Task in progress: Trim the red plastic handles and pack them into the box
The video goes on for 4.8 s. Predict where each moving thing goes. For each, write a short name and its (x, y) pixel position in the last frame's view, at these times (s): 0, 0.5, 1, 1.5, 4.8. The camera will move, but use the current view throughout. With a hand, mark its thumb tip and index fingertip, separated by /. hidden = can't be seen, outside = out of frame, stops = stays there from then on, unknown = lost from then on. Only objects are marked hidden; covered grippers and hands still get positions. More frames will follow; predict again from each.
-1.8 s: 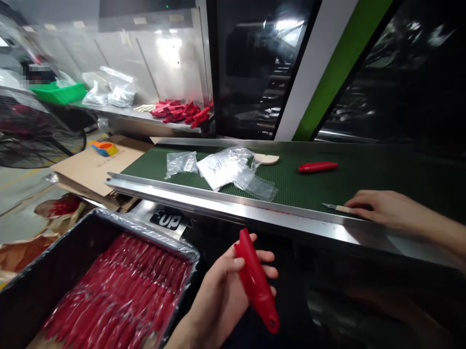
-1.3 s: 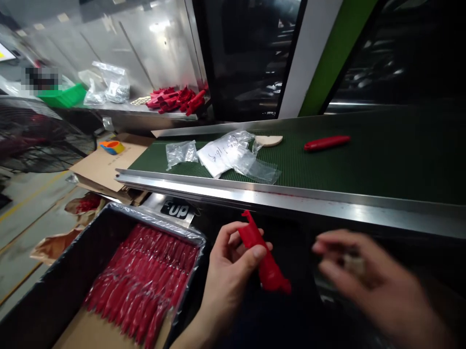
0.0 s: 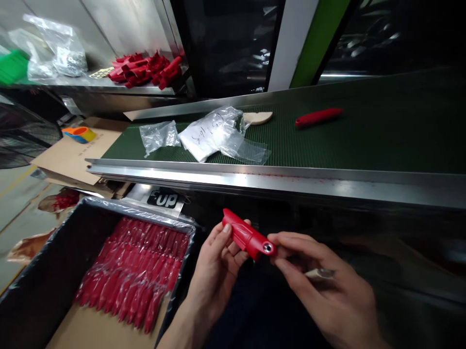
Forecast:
red plastic handle: (248, 236) (239, 251) (235, 281) (234, 287) (261, 245)
cream-handled trimming knife: (317, 274) (296, 253) (277, 238) (282, 235) (367, 230)
left hand: (232, 228)/(234, 222) (222, 233)/(222, 219) (229, 245)/(239, 236) (230, 249)/(243, 241) (292, 235)/(275, 235)
right hand: (285, 259)/(279, 243) (284, 252)/(273, 231) (274, 243)/(248, 232) (275, 246)/(250, 234) (346, 244)/(315, 221)

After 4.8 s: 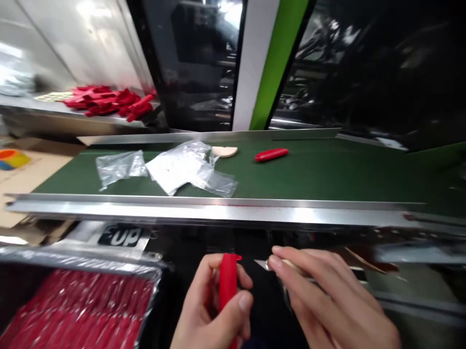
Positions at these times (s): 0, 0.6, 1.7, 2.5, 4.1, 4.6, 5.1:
red plastic handle: (229, 296) (222, 306) (214, 318) (211, 328) (248, 182) (274, 184) (274, 184)
red plastic handle: (272, 154) (272, 154) (272, 154) (272, 154) (272, 154) (274, 150) (254, 244)
cream-handled trimming knife: (306, 271) (275, 269) (267, 273) (265, 274) hidden hidden hidden
left hand: (254, 282)/(242, 279) (240, 295)/(235, 288) (216, 295)/(230, 286) (212, 295)/(230, 296) (257, 183)/(260, 177) (280, 153)/(282, 139) (279, 239)/(268, 207)
right hand: (298, 281)/(271, 265) (272, 287)/(246, 269) (267, 291)/(240, 278) (262, 295)/(238, 284) unknown

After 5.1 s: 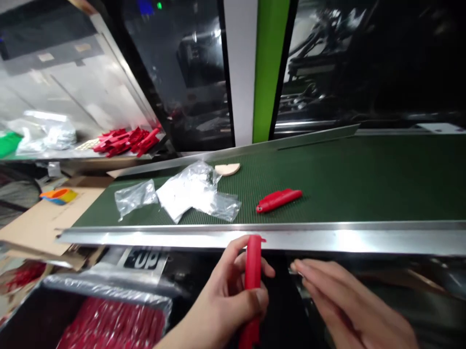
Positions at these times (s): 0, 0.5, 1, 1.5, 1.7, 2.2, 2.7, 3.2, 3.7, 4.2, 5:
red plastic handle: (252, 289) outside outside outside outside (199, 348) outside outside outside outside outside
cream-handled trimming knife: hidden (233, 341) (215, 347) outside outside outside outside outside outside outside outside
left hand: (272, 294)/(264, 242) outside/(226, 316) outside/(217, 326) outside/(213, 323) (194, 338)/(210, 316) (182, 320)/(193, 299) outside/(203, 347) outside outside outside outside

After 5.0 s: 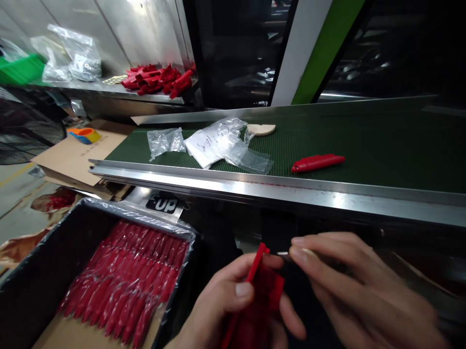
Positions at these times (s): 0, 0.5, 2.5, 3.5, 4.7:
red plastic handle: (254, 301) (248, 314) (223, 230) (263, 225) (230, 232)
cream-handled trimming knife: (320, 254) (313, 253) hidden (383, 180) (383, 180)
left hand: (249, 285)/(284, 269) (245, 280)/(295, 285) (217, 199)/(230, 193) (233, 230)/(231, 218) (198, 242)/(200, 234)
right hand: (318, 272)/(292, 253) (309, 270)/(280, 264) unknown

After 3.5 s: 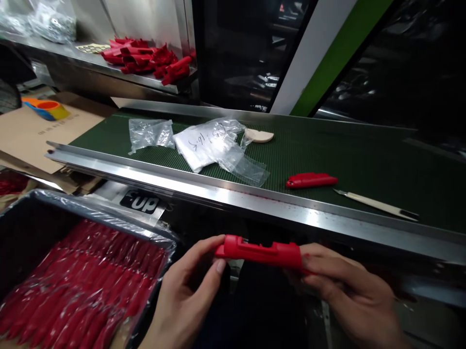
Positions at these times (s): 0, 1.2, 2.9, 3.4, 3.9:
red plastic handle: (261, 253) (220, 255) hidden hidden hidden
small clear plastic bag: (246, 169) (246, 169) (224, 187) (287, 108) (219, 262)
left hand: (226, 257)/(223, 239) (181, 268)/(185, 257) unknown
right hand: (308, 277)/(302, 271) (254, 251)/(248, 246) (233, 196)/(236, 203) (307, 128)/(305, 129) (219, 278)/(224, 297)

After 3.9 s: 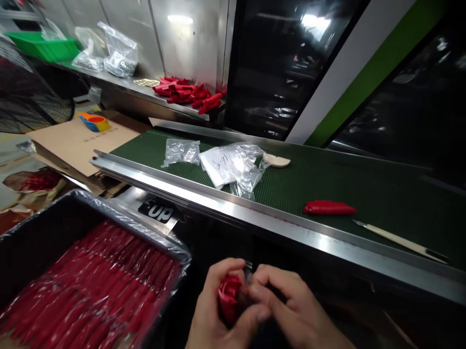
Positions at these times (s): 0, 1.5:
small clear plastic bag: (248, 274) (230, 295)
right hand: (251, 288)/(253, 310) (283, 342)/(256, 331)

